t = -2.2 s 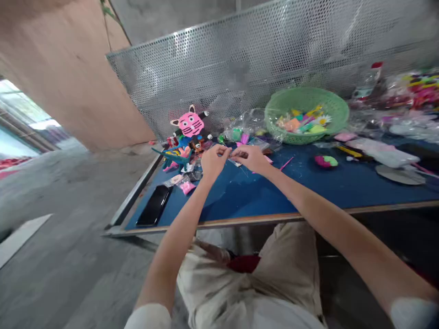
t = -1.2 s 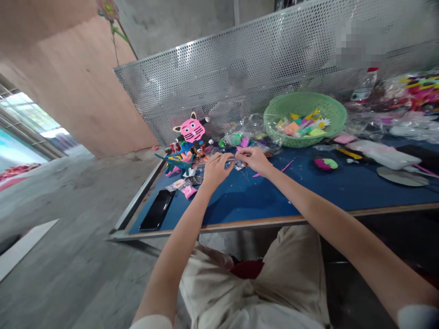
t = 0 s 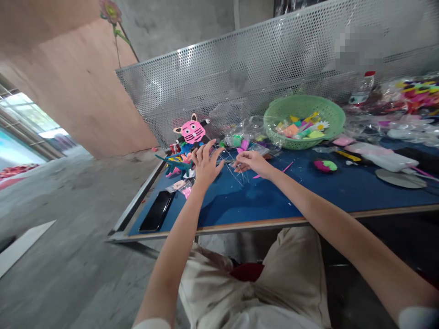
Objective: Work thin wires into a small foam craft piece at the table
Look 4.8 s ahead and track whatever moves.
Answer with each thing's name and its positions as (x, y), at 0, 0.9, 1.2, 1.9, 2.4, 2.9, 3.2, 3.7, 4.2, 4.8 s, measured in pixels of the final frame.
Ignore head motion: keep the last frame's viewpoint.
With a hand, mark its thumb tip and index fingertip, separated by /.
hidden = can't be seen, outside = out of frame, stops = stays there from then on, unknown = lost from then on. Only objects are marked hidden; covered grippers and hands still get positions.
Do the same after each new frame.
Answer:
thin silver craft wires: (235, 168) (234, 166) (233, 161) (233, 161) (234, 161) (235, 163) (230, 160) (231, 162) (231, 162) (230, 158)
left hand: (224, 160)/(222, 150) (229, 163)/(230, 160) (230, 163)/(230, 163) (230, 163)/(230, 162) (232, 164)/(233, 162) (232, 163)/(235, 162) (223, 157)/(228, 155) (224, 157)/(228, 155) (224, 157)/(228, 160) (232, 160)/(233, 160)
right hand: (234, 157)/(238, 162) (233, 161)/(237, 166) (234, 162)/(235, 166) (235, 161)/(237, 166) (235, 159)/(235, 164) (235, 160)/(235, 164) (238, 154)/(237, 152) (235, 156)/(237, 162) (238, 154)/(239, 157) (232, 160)/(232, 155)

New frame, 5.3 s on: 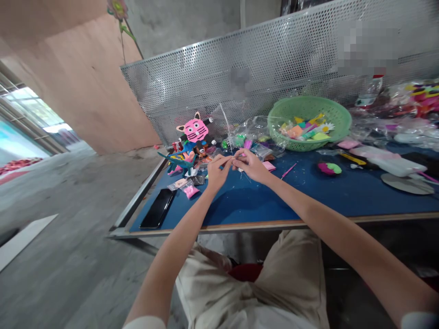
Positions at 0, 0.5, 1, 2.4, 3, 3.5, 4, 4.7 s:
thin silver craft wires: (233, 155) (235, 157) (238, 158) (236, 159) (238, 162) (236, 163) (234, 165) (232, 161)
left hand: (234, 159)/(235, 158) (236, 159)/(236, 163) (235, 160)/(236, 161) (236, 162)/(239, 162) (236, 165)/(241, 165) (237, 169)/(236, 163) (237, 168)/(233, 165) (233, 157)/(230, 158)
right hand: (231, 162)/(235, 158) (237, 159)/(239, 159) (236, 155)/(241, 159) (237, 157)/(237, 157) (239, 157)/(239, 158) (236, 162)/(237, 162) stops

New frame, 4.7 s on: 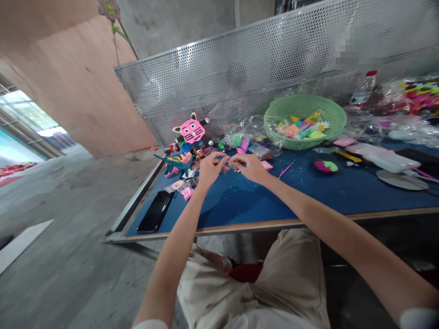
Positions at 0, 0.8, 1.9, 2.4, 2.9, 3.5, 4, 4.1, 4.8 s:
left hand: (230, 158)/(227, 158) (229, 166)/(230, 162) (233, 167)/(229, 165) (229, 166)/(229, 163) (229, 165)/(229, 165) (223, 163)/(226, 161) (227, 161)/(228, 160) stops
right hand: (232, 164)/(231, 167) (233, 160)/(235, 162) (233, 158)/(235, 161) (230, 165)/(232, 165) (232, 164)/(233, 165) (235, 157)/(238, 160) stops

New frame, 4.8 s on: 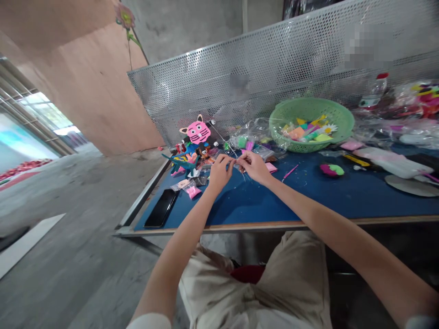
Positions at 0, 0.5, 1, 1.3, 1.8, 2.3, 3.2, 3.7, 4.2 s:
right hand: (235, 159)/(240, 162) (236, 157)/(240, 161) (237, 157)/(240, 161) (238, 156)/(241, 161) (239, 157)/(241, 160) (241, 156)/(240, 152) (238, 160)/(234, 157) (238, 162)/(235, 156) (240, 159)/(236, 160)

